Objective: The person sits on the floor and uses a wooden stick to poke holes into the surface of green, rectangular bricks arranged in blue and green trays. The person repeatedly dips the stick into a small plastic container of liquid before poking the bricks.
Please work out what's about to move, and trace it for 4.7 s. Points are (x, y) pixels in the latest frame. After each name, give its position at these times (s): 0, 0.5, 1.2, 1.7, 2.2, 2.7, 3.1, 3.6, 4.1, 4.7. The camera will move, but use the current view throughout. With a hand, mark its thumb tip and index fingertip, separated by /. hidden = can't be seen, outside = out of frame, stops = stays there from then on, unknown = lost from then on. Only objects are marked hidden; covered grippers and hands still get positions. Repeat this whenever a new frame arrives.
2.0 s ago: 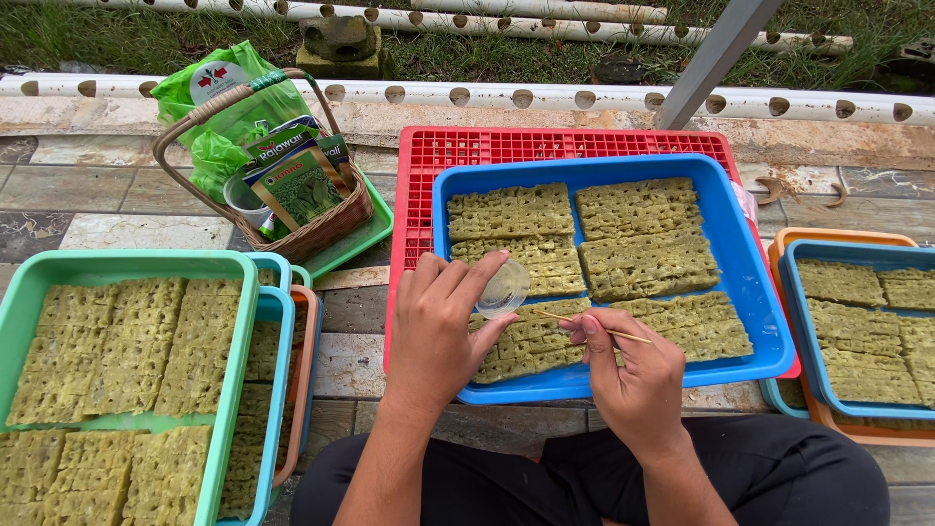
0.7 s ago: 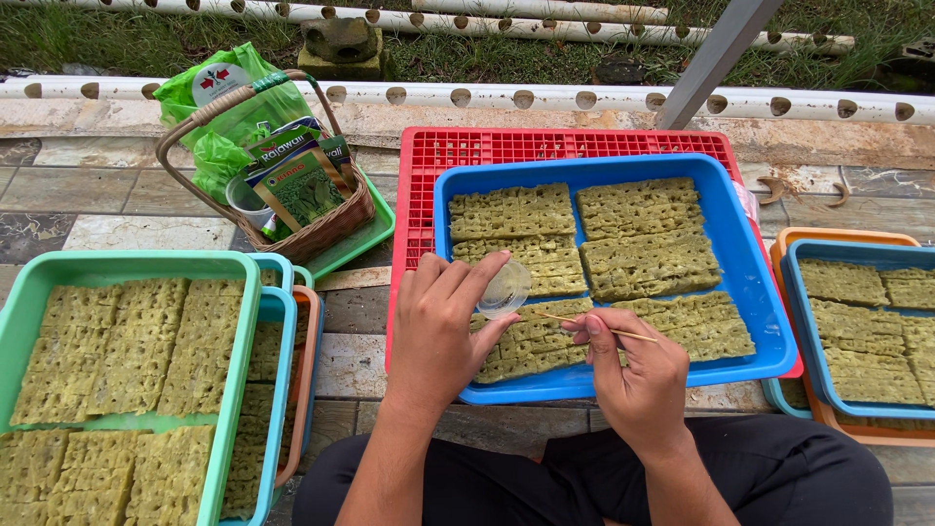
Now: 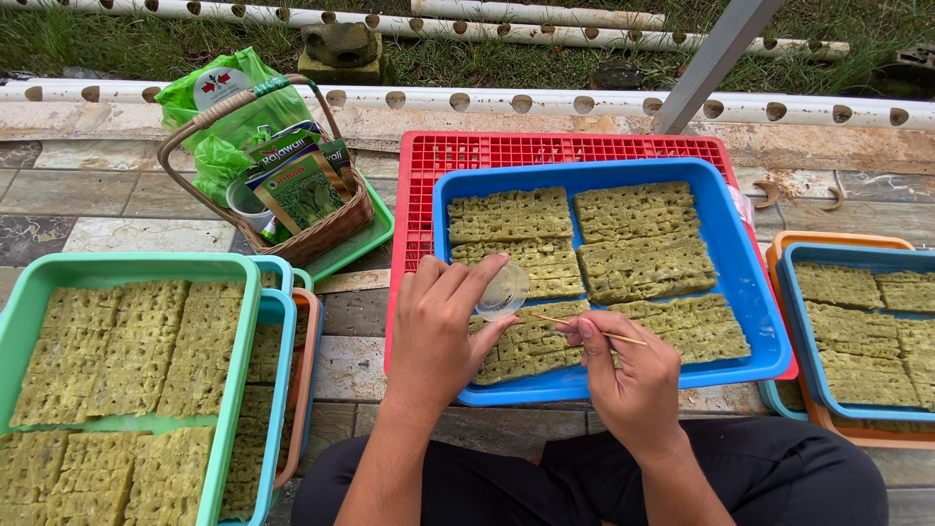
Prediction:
right hand: (586, 325)/(568, 324) (587, 323)/(570, 325) (582, 325)/(566, 326) (584, 323)/(568, 324) (586, 323)/(570, 324) (585, 325)/(567, 324) (582, 324)/(567, 323) (573, 333)/(556, 329) (565, 324)/(562, 330) (595, 324)/(574, 324)

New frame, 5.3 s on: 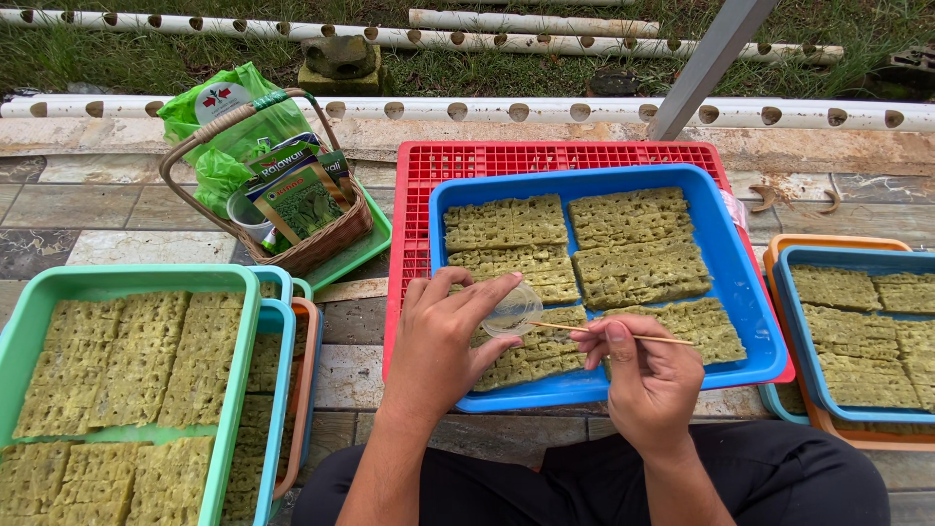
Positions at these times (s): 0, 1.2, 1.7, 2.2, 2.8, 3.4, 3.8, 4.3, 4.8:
small clear plastic cup: (511, 308) (508, 307) (509, 306) (508, 306) (514, 314) (522, 322) stops
thin wooden stick: (608, 332) (608, 309) (621, 308) (619, 312) (608, 336) (598, 333) (616, 328) (598, 330) (594, 331)
left hand: (520, 343)/(516, 272) (513, 333)/(516, 270) (513, 336)/(517, 273) (513, 340)/(516, 275) (521, 345)/(525, 280) (526, 349)/(536, 291) (530, 352)/(535, 288) (524, 355)/(540, 300) (527, 356)/(542, 301)
right hand: (615, 323)/(591, 331) (616, 296)/(595, 313) (636, 292)/(610, 310) (623, 298)/(602, 316) (610, 329)/(586, 334) (598, 325)/(575, 335) (620, 316)/(596, 329) (602, 320)/(579, 333) (602, 321)/(579, 333)

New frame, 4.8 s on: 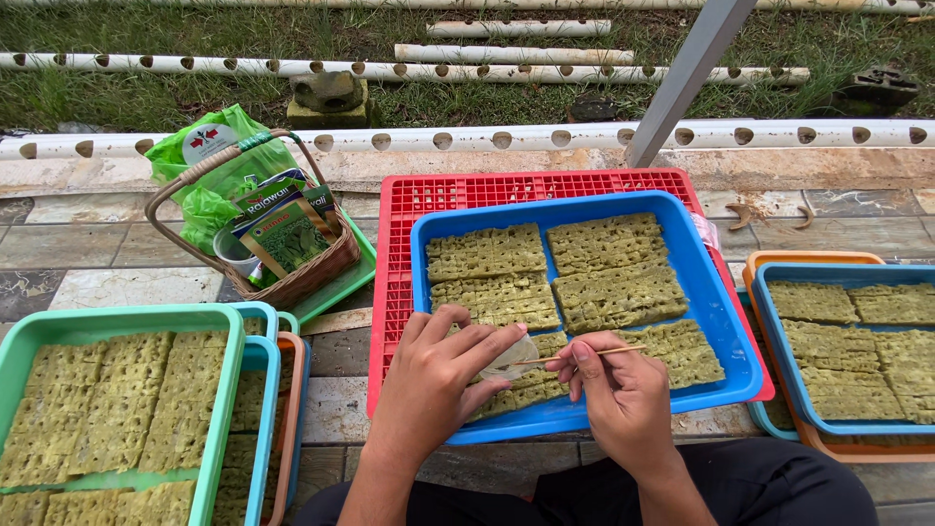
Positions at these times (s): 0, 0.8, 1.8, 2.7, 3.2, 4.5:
small clear plastic cup: (505, 354) (509, 354) (493, 338) stops
thin wooden stick: (573, 357) (574, 356) (615, 337) (606, 335) (598, 344) (607, 338)
left hand: (509, 382)/(521, 328) (509, 384)/(524, 334) (500, 368)/(500, 307) stops
right hand: (579, 346)/(558, 359) (572, 349)/(564, 354) (616, 320)/(602, 341) (607, 316)/(593, 337) (596, 329)/(586, 349) (606, 329)/(591, 342)

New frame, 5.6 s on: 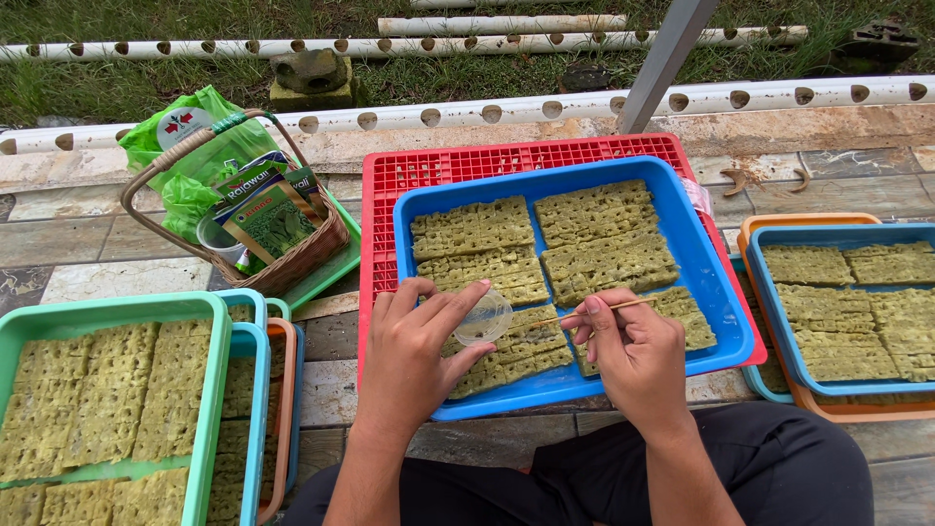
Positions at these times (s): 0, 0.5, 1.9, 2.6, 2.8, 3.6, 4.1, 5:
thin wooden stick: (590, 313) (589, 313) (564, 338) (559, 337) (555, 339) (551, 348) (603, 328) (599, 316)
left hand: (494, 347)/(484, 280) (495, 347)/(485, 281) (497, 357)/(495, 287) (502, 358)/(502, 292) (504, 359)/(504, 293) (509, 357)/(499, 290) (513, 363)/(489, 292) (512, 360)/(483, 293)
right hand: (589, 301)/(575, 317) (591, 302)/(575, 316) (558, 333)/(539, 339) (557, 331)/(535, 340) (552, 334)/(531, 346) (548, 345)/(528, 350) (610, 316)/(588, 328) (593, 304)/(587, 342)

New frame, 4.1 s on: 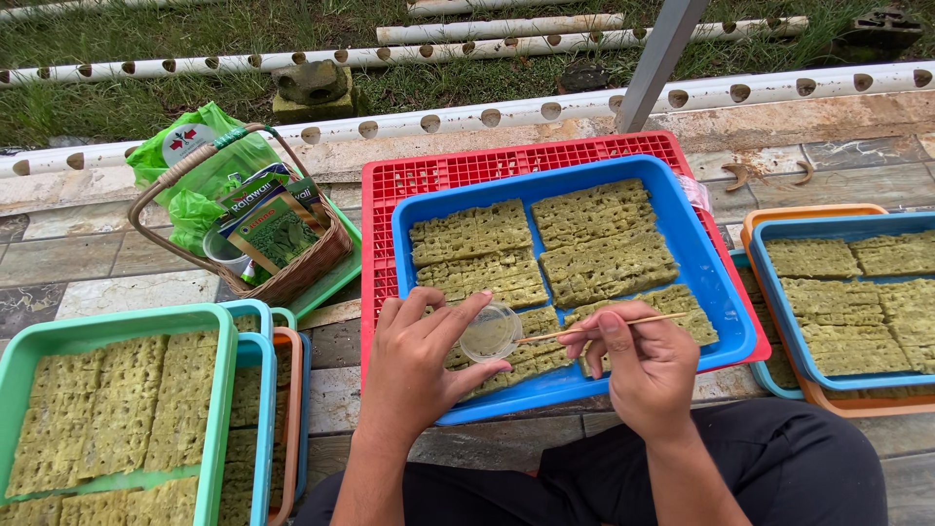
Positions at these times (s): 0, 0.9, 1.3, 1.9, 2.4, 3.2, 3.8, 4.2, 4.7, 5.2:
thin wooden stick: (600, 327) (597, 315) (598, 315) (597, 314) (593, 315) (604, 314) (602, 319) (600, 320) (585, 333) (580, 333)
right hand: (607, 315)/(586, 327) (590, 304)/(586, 342) (591, 303)/(591, 350) (592, 302)/(584, 336) (587, 305)/(576, 330) (595, 303)/(581, 331) (593, 307)/(585, 335) (592, 307)/(584, 333) (576, 324)/(567, 344) (568, 330)/(561, 354)

